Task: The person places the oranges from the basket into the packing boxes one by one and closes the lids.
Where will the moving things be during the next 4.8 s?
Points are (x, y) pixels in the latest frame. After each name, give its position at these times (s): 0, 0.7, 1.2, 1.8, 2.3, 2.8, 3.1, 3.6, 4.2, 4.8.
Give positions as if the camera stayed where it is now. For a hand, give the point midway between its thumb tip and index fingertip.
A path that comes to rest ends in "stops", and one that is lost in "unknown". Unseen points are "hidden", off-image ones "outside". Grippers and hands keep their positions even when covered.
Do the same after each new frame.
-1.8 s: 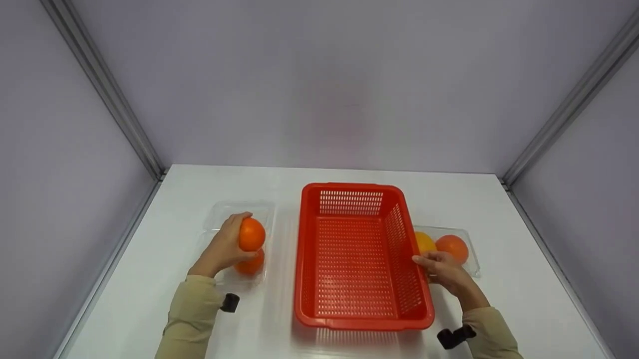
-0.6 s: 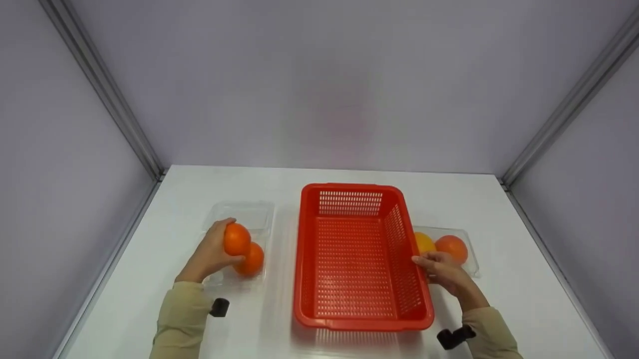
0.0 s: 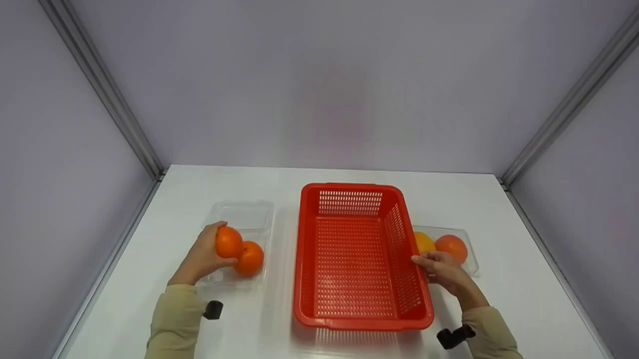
orange: (229, 242) (223, 245) (220, 250) (216, 255) (217, 257) (217, 259) stops
left hand: (233, 239) (229, 242) (226, 247) (222, 252) (223, 255) (223, 254) (225, 257) (224, 253) (217, 241) (208, 232)

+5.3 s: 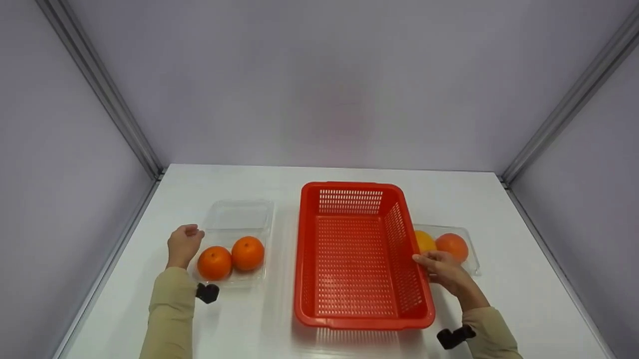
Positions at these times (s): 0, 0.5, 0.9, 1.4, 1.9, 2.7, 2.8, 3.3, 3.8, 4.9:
left hand: (202, 227) (202, 224) (205, 227) (206, 225) (205, 223) (204, 220) (204, 220) (205, 222) (205, 221) (200, 206)

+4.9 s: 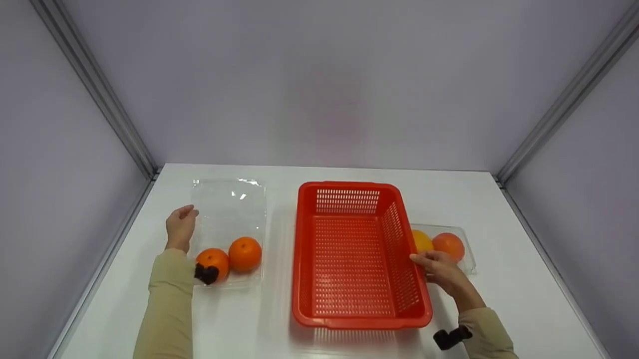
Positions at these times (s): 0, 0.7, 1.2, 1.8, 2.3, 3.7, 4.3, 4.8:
clear plastic clamshell box: (229, 237) (231, 240) (233, 242) (231, 238) (231, 238) (229, 250) stops
left hand: (196, 206) (192, 191) (200, 192) (196, 192) (196, 196) (186, 221) (186, 232) (187, 242)
right hand: (408, 255) (411, 253) (416, 253) (414, 254) (386, 260) (342, 278) (315, 281) (301, 282)

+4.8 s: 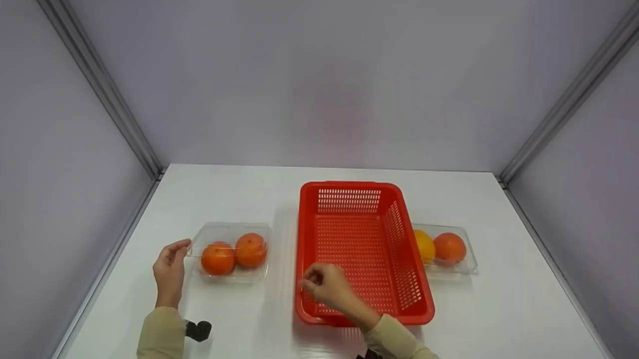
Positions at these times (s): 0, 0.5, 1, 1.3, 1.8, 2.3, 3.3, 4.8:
left hand: (190, 242) (191, 253) (192, 258) (193, 261) (195, 263) stops
right hand: (302, 282) (288, 275) (272, 271) (264, 274) (263, 272) (264, 274) (266, 270) (270, 274)

